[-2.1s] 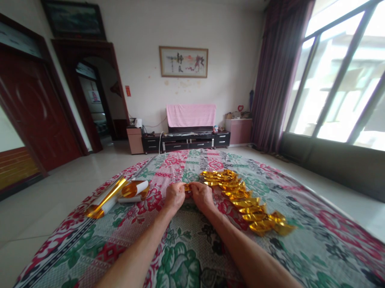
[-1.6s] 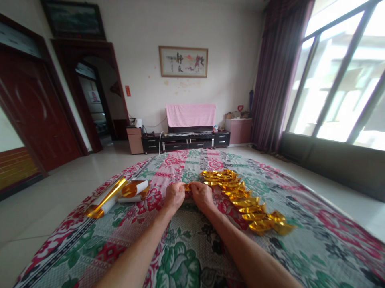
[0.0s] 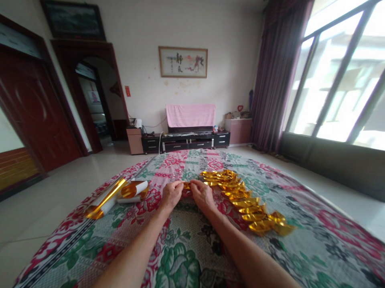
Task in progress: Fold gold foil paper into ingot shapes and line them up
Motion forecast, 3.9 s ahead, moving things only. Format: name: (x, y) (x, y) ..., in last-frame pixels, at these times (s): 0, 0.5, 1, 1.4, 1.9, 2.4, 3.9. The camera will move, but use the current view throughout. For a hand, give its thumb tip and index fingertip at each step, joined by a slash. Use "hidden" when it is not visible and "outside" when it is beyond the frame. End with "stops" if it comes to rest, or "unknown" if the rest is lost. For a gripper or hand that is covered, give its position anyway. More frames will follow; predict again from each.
folded gold foil ingot: (186, 186) (186, 184) (186, 184) (190, 187) (201, 189) (215, 188) hidden
left hand: (182, 184)/(186, 181) (180, 182)/(184, 187) (178, 181)/(181, 177) (184, 186)/(187, 185) (193, 189)/(196, 190) (207, 189)/(209, 190) (187, 184)/(190, 182)
right hand: (193, 183)/(189, 182) (196, 185)/(191, 178) (196, 188)/(190, 185) (196, 188)/(191, 187) (217, 168)/(211, 163) unknown

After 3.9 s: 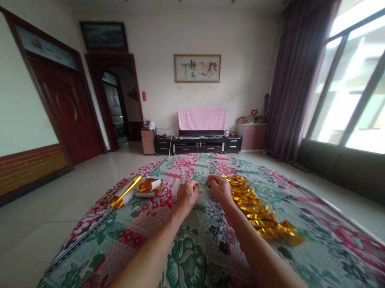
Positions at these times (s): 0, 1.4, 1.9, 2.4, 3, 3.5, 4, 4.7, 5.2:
white-backed gold foil sheet: (149, 185) (178, 183) (187, 191) (199, 190) (200, 196) (198, 195) (197, 192) stops
left hand: (197, 186)/(200, 184) (174, 178)/(178, 176) (183, 178)/(187, 176) (192, 191)/(198, 190) (195, 202)/(200, 202) (192, 191)/(196, 189) (191, 188)/(194, 186) stops
right hand: (212, 181)/(207, 178) (194, 185)/(189, 184) (191, 193)/(191, 188) (201, 184)/(197, 186) (198, 189)/(195, 185) (201, 188)/(198, 181) (203, 184)/(197, 182) stops

